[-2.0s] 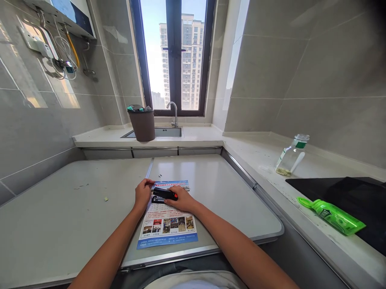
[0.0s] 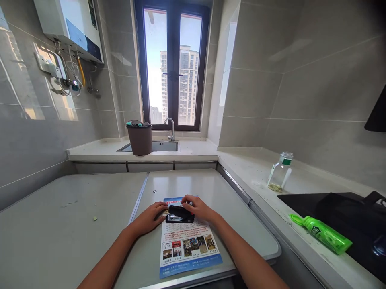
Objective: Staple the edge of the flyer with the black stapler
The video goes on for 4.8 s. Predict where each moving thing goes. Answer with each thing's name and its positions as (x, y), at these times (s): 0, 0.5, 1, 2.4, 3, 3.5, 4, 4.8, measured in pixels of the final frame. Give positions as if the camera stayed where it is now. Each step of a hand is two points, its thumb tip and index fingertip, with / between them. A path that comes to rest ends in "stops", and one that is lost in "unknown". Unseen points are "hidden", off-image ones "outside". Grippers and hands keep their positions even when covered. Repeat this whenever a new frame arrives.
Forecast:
black stapler: (180, 214) (180, 208) (180, 206) (179, 207) (179, 205) (178, 209) (177, 205) (187, 196)
left hand: (165, 215)/(171, 209) (164, 217)/(169, 206) (169, 215)/(171, 210) (168, 215)/(169, 208) (168, 210)/(169, 207) (167, 204)/(168, 203) (164, 201)/(169, 199) (162, 197)/(163, 199)
right hand: (183, 203)/(182, 204) (182, 212)/(181, 205) (182, 211)/(181, 204) (190, 200)/(189, 199) (184, 210)/(182, 203) (188, 215)/(176, 204) (188, 205)/(175, 199) (189, 203)/(187, 200)

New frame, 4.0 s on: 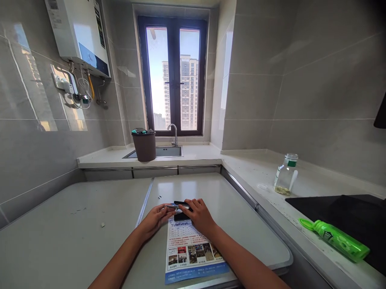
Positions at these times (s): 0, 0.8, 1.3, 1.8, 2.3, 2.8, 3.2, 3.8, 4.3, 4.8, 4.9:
black stapler: (183, 211) (192, 202) (191, 213) (195, 213) stops
left hand: (169, 207)/(174, 205) (167, 203)/(169, 205) (172, 211)/(173, 210) (173, 223)/(175, 220) (175, 233)/(176, 229) (169, 211)/(171, 211) (160, 200)/(158, 202) (160, 199)/(158, 205) (159, 200)/(158, 205) (156, 200)/(156, 205) (154, 199)/(155, 204)
right hand: (193, 211)/(180, 205) (194, 209)/(193, 205) (194, 220)/(190, 212) (180, 224)/(176, 215) (177, 231)/(175, 230) (199, 198)/(197, 199) (213, 192)/(211, 193) (214, 188)/(212, 188) unknown

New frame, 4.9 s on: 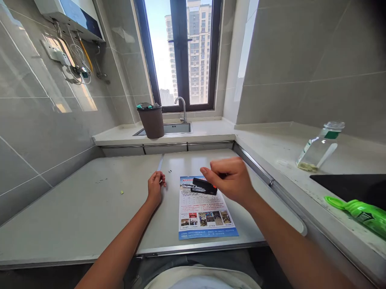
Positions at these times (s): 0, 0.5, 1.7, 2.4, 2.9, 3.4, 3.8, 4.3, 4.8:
black stapler: (203, 187) (203, 186) (202, 184) (202, 187) (201, 187) (204, 185) (198, 191) (209, 172) (222, 170)
left hand: (163, 172)/(164, 176) (173, 174)/(176, 171) (184, 182)/(183, 178) (189, 188)/(188, 186) (189, 189)/(188, 187) (184, 188)/(186, 189) (192, 193)/(190, 190) (186, 183)/(186, 177) (183, 184)/(187, 182)
right hand: (202, 176)/(216, 186) (209, 174)/(219, 184) (202, 188)/(205, 185) (201, 191)/(202, 186) (201, 191)/(202, 187) (204, 188)/(205, 185) (199, 195)/(202, 192) (207, 173)/(210, 173) (223, 171)/(222, 168)

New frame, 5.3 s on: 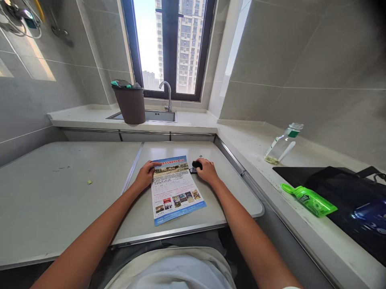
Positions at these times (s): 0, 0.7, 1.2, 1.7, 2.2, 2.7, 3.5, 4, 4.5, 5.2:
black stapler: (197, 167) (189, 172) (188, 172) (188, 172) (188, 172) (188, 173) (187, 175) (187, 173) (199, 169) (172, 168)
right hand: (200, 168)/(195, 164) (190, 173)/(184, 168) (190, 173)/(184, 168) (190, 174)/(183, 169) (191, 173)/(184, 169) (191, 174)/(184, 170) (191, 176)/(183, 173) (191, 175)/(183, 171) (202, 169)/(197, 163) (177, 170)/(172, 161)

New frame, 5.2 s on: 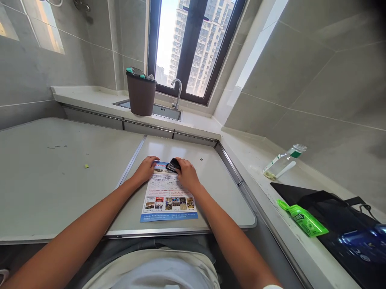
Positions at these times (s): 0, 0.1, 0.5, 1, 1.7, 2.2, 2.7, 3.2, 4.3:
black stapler: (174, 166) (166, 167) (178, 170) (209, 171) (210, 173) (210, 173) (210, 173) (212, 173) (204, 169)
blue and white printed flyer: (169, 191) (169, 191) (182, 192) (209, 190) (209, 190) (209, 190) (209, 190) (209, 190) (205, 189)
left hand: (155, 164)/(160, 161) (151, 161)/(155, 159) (147, 159)/(150, 159) (148, 156)/(149, 160) (145, 153)/(145, 160) stops
right hand: (179, 170)/(175, 159) (171, 170)/(167, 160) (182, 173)/(178, 163) (208, 173)/(206, 163) (219, 166)/(217, 173) (218, 166)/(217, 174) (218, 167)/(217, 174) (215, 166)/(211, 170) (212, 157)/(208, 162)

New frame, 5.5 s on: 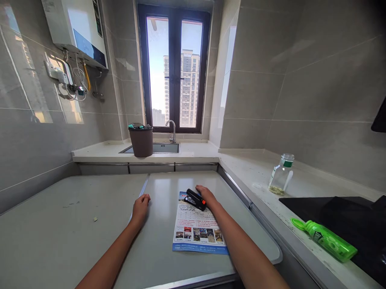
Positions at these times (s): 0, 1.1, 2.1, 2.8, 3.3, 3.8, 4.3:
black stapler: (195, 200) (158, 204) stops
blue and white printed flyer: (199, 222) (156, 230) stops
left hand: (149, 194)/(149, 202) (139, 198)/(140, 203) (140, 197)/(138, 203) (142, 197)/(141, 203) (143, 197)/(143, 204) stops
right hand: (199, 193)/(194, 189) (187, 195)/(183, 195) (213, 193)/(209, 194) (213, 194)/(209, 195) (212, 194)/(208, 196) (169, 203)/(169, 201) (161, 212)/(163, 203)

